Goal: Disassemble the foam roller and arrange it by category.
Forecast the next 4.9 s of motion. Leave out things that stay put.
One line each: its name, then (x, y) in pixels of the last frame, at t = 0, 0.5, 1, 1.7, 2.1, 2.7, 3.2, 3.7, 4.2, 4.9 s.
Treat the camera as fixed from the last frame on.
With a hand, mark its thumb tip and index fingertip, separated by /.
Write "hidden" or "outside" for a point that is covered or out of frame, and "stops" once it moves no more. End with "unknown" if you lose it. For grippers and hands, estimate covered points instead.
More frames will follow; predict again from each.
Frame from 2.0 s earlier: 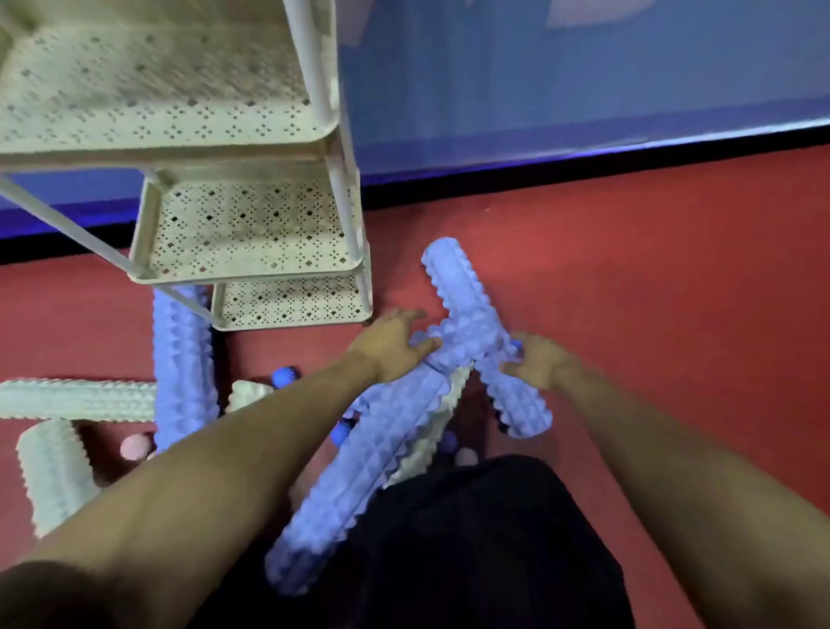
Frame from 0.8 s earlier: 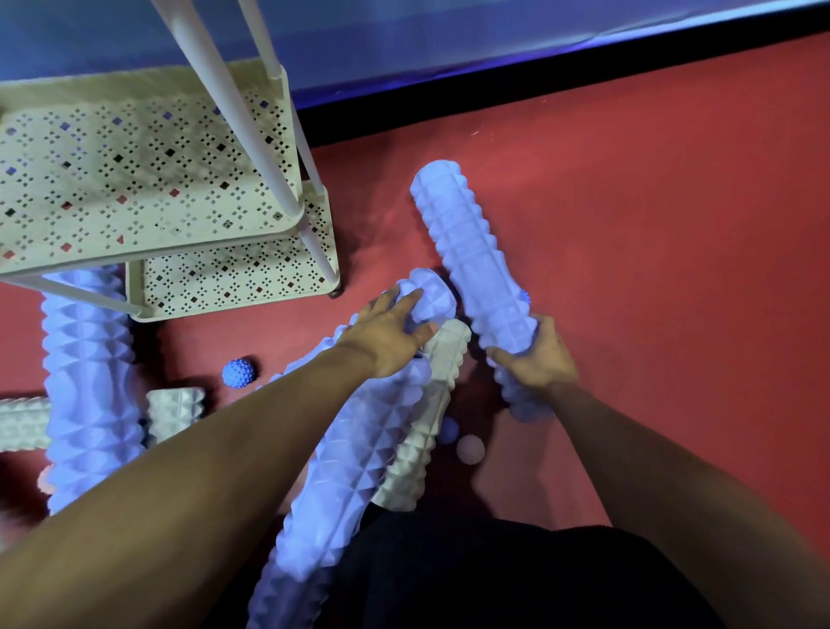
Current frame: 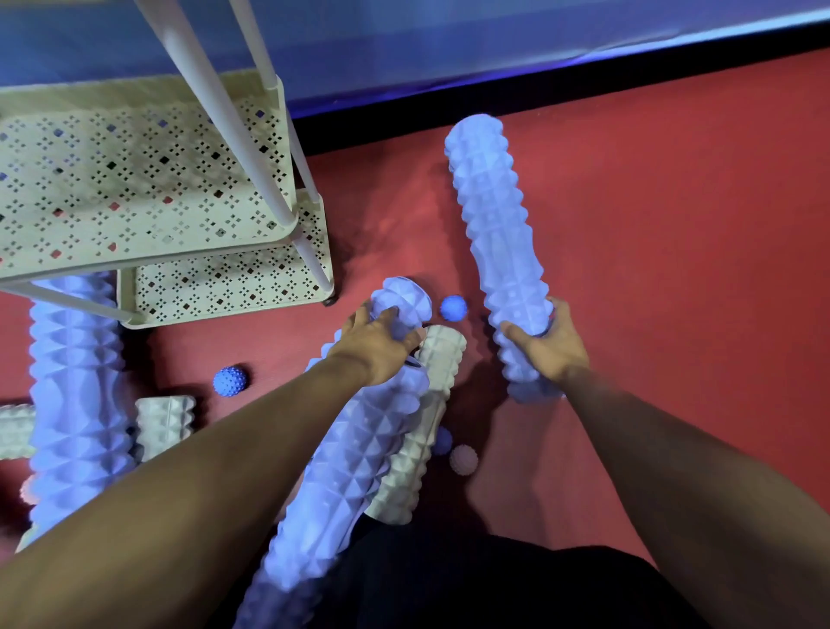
blue ridged foam roller: (503, 254) (493, 272) (482, 281) (548, 255) (568, 273) (561, 217) stops
blue ridged foam roller: (340, 363) (341, 384) (327, 389) (320, 392) (320, 389) (315, 372) hidden hidden hidden hidden
left hand: (420, 331)/(399, 310) (404, 326)/(385, 311) (389, 325)/(371, 317) (361, 355)/(333, 336) (360, 346)/(330, 325) (360, 349)/(315, 322) (433, 319)/(373, 252) unknown
right hand: (505, 327)/(536, 310) (492, 336)/(524, 315) (475, 362)/(510, 328) (500, 302)/(535, 310) (492, 292)/(502, 301) (462, 305)/(480, 296) (428, 295)/(424, 276) unknown

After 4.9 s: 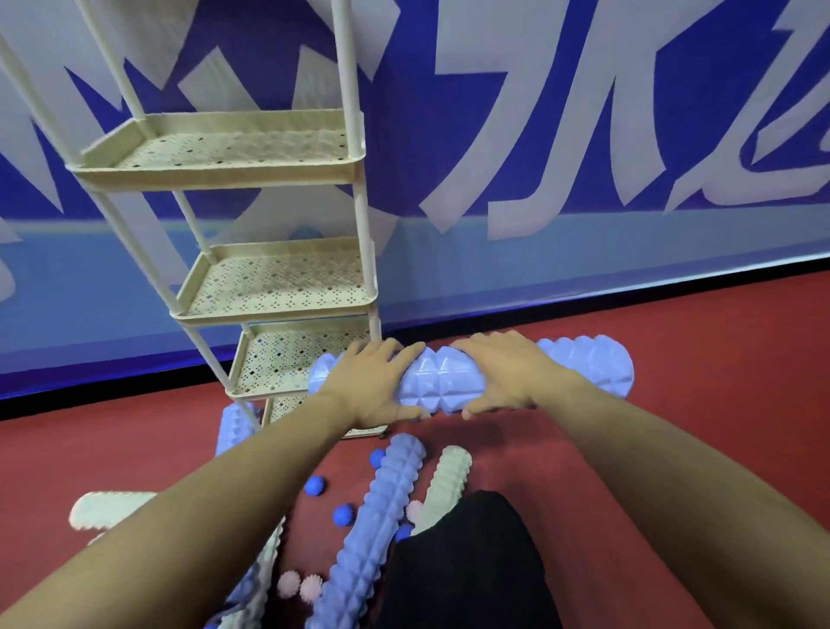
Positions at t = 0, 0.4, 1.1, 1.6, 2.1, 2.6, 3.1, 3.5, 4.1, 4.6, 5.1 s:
blue ridged foam roller: (517, 380) (517, 380) (517, 380) (517, 380) (507, 375) (511, 378) (516, 399) stops
blue ridged foam roller: (472, 374) (529, 407) (510, 413) (519, 419) (526, 429) stops
blue ridged foam roller: (368, 532) (368, 532) (376, 511) (374, 523) (375, 523) (376, 519) (376, 518) (387, 486) (440, 380) (534, 487) (554, 487)
white ridged foam roller: (441, 493) (441, 493) (441, 493) (441, 493) (441, 493) (441, 493) (441, 493) (441, 493) (441, 493) (437, 500) (427, 507)
left hand: (428, 408)/(417, 341) (401, 416)/(386, 394) (410, 468)/(390, 454) (405, 494)/(381, 467) (404, 495)/(380, 465) (405, 495)/(381, 466) (408, 487)/(383, 466) (416, 467)/(399, 441) (442, 379)/(422, 360) (457, 515)/(418, 485) (444, 524)/(418, 504)
right hand: (462, 417)/(453, 353) (517, 436)/(515, 386) (493, 436)/(485, 404) (496, 440)/(492, 415) (463, 402)/(476, 384) (459, 395)/(479, 374) (456, 402)/(472, 384) (427, 429)/(445, 410) (438, 419)/(465, 386) (516, 498)/(537, 477) (535, 513)/(549, 475)

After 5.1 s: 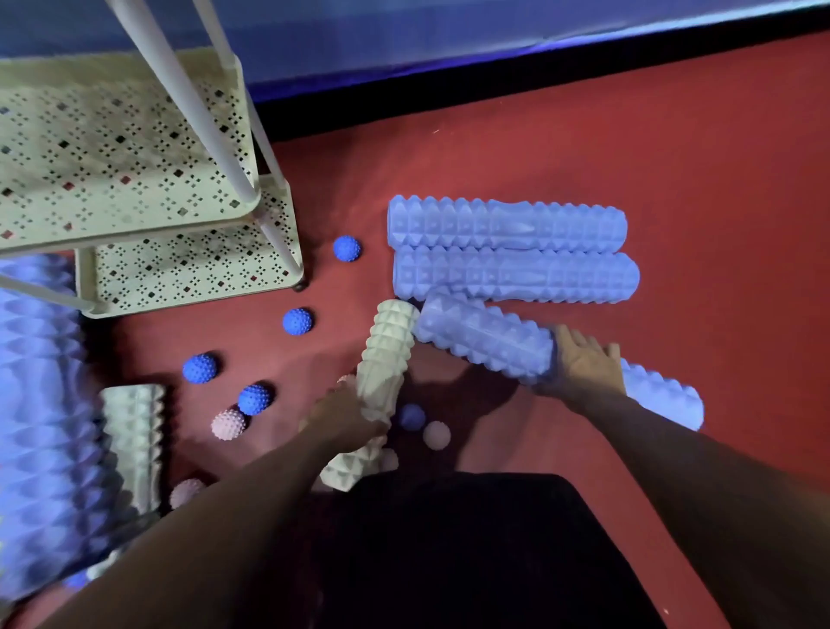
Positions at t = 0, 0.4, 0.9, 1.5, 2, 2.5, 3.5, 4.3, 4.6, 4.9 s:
blue ridged foam roller: (555, 359) (507, 331) (506, 325) (522, 333) stops
long blue ridged foam roller: (45, 415) (45, 415) (45, 415) (45, 415) (45, 415) (45, 415) outside hidden hidden (714, 282)
white ridged foam roller: (372, 392) (314, 386) (325, 388) (316, 351) (294, 331) (285, 335) stops
blue spiky massage ball: (411, 416) (411, 416) (411, 416) (411, 416) (372, 406) (313, 398) stops
left hand: (397, 426)/(359, 389) (344, 412)/(312, 403) (348, 416)/(299, 399) (322, 369)/(276, 362) (262, 391)/(221, 365) (137, 404)/(90, 388) outside unknown
right hand: (524, 392)/(547, 340) (516, 326)/(511, 314) (473, 355)/(473, 308) (434, 396)/(446, 379) (379, 427)/(386, 394) (323, 406)/(325, 365) outside unknown

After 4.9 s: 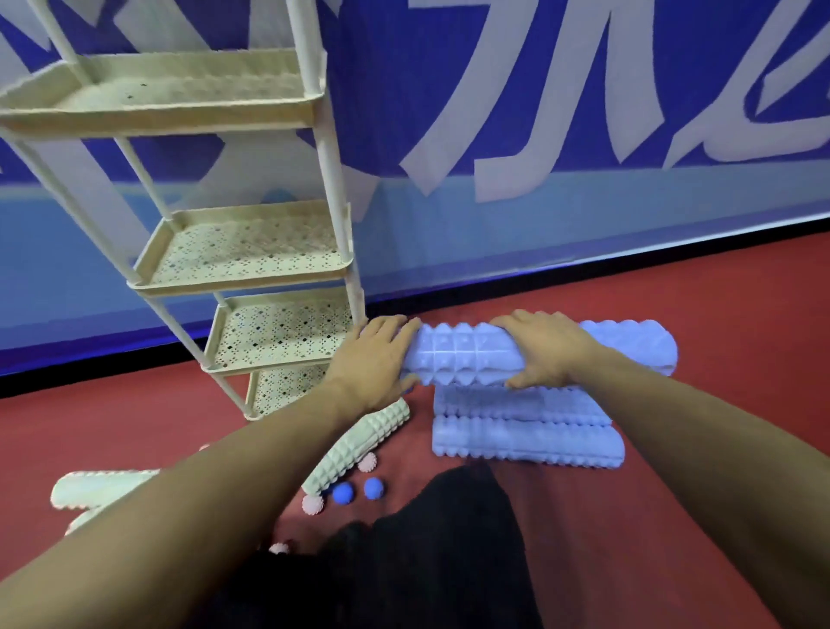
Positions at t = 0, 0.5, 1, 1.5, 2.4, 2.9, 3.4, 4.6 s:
long blue ridged foam roller: (516, 353) (514, 401) (527, 410) stops
white ridged foam roller: (355, 444) (355, 444) (355, 444) (355, 442) (350, 452) (384, 472) (495, 484) (499, 466)
white ridged foam roller: (236, 549) (236, 549) (236, 549) (236, 549) (236, 549) (236, 549) (236, 549) (250, 519)
left hand: (424, 376)/(414, 317) (368, 424)/(353, 404) (369, 432)/(355, 414) (345, 439)/(324, 422) (317, 482)/(304, 451) (332, 486)/(340, 449) (366, 478)/(360, 447) (266, 513)/(255, 513)
right hand: (505, 387)/(491, 323) (506, 425)/(503, 385) (526, 426)/(522, 391) (446, 423)/(442, 392) (384, 460)/(381, 419) (373, 496)/(362, 450) (473, 499)/(475, 461) (355, 455)/(351, 430)

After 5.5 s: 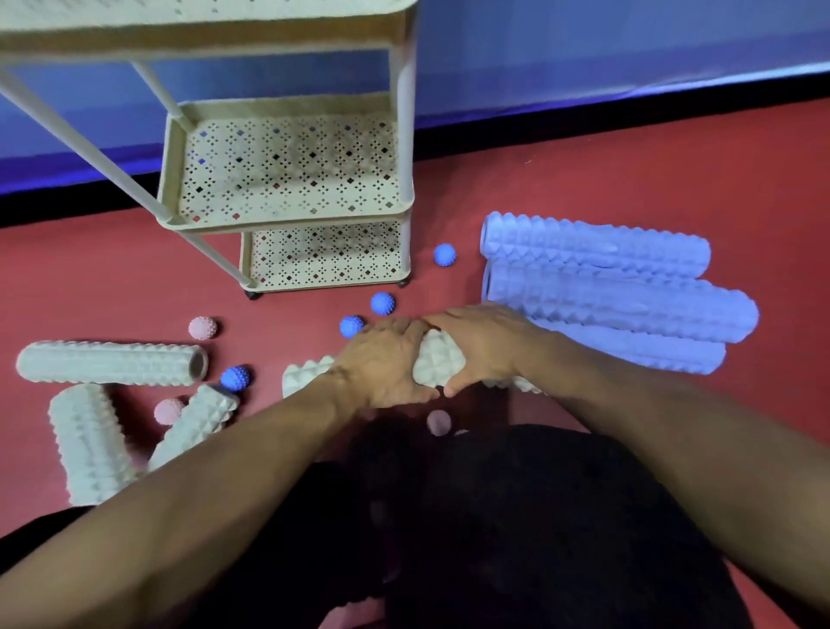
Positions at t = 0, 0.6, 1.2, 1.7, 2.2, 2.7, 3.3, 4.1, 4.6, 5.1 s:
white ridged foam roller: (415, 366) (553, 409) (552, 416) (487, 398) stops
white ridged foam roller: (91, 444) (91, 444) (91, 444) (91, 444) (91, 444) (91, 444) (113, 463) (3, 356) (351, 158) (671, 298)
left hand: (436, 395)/(423, 335) (507, 425)/(501, 375) (431, 397)/(417, 362) (415, 361)/(396, 330) (141, 368)/(118, 270) outside (107, 476)/(109, 489) outside unknown
right hand: (444, 398)/(427, 331) (545, 442)/(533, 377) (577, 421)/(572, 401) (528, 351)/(527, 314) (273, 347)/(280, 235) (35, 428)/(74, 338) (163, 404)/(176, 377) outside (289, 512)/(209, 28) (773, 442)/(785, 318)

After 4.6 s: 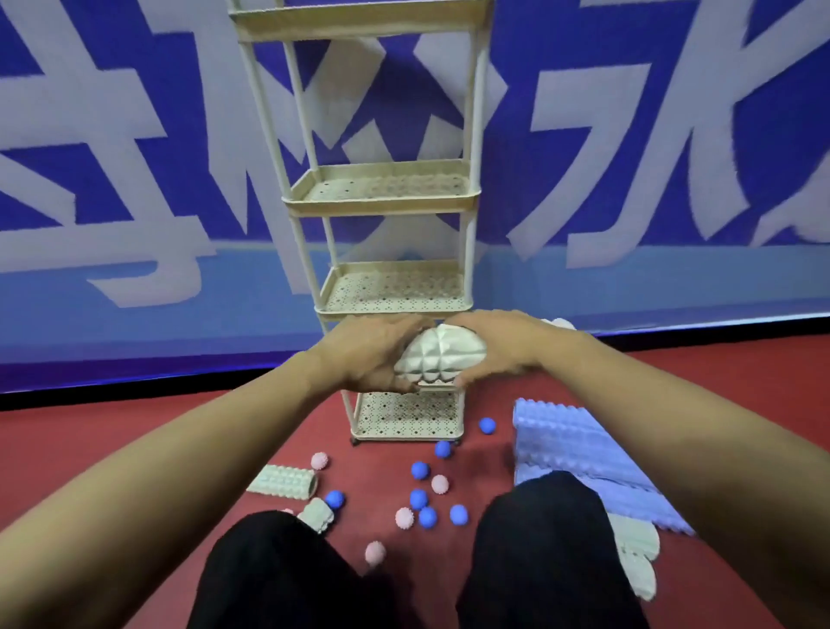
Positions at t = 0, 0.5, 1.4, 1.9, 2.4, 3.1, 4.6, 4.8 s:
white ridged foam roller: (447, 353) (636, 446) (594, 563) (581, 551) stops
white ridged foam roller: (314, 516) (314, 516) (314, 516) (314, 516) (314, 516) (280, 557) (583, 371) (628, 411)
left hand: (418, 388)/(429, 326) (550, 410)/(553, 373) (443, 456)/(436, 447) (388, 420)/(383, 412) (274, 520)/(267, 515) (295, 559)/(275, 553) (596, 407)/(589, 345) (609, 419)/(592, 368)
right hand: (454, 386)/(444, 329) (628, 469)/(631, 421) (574, 542)/(579, 508) (479, 431)/(480, 418) (354, 457)/(360, 447) (349, 484)/(357, 477) (591, 414)/(595, 360) (630, 445)/(634, 393)

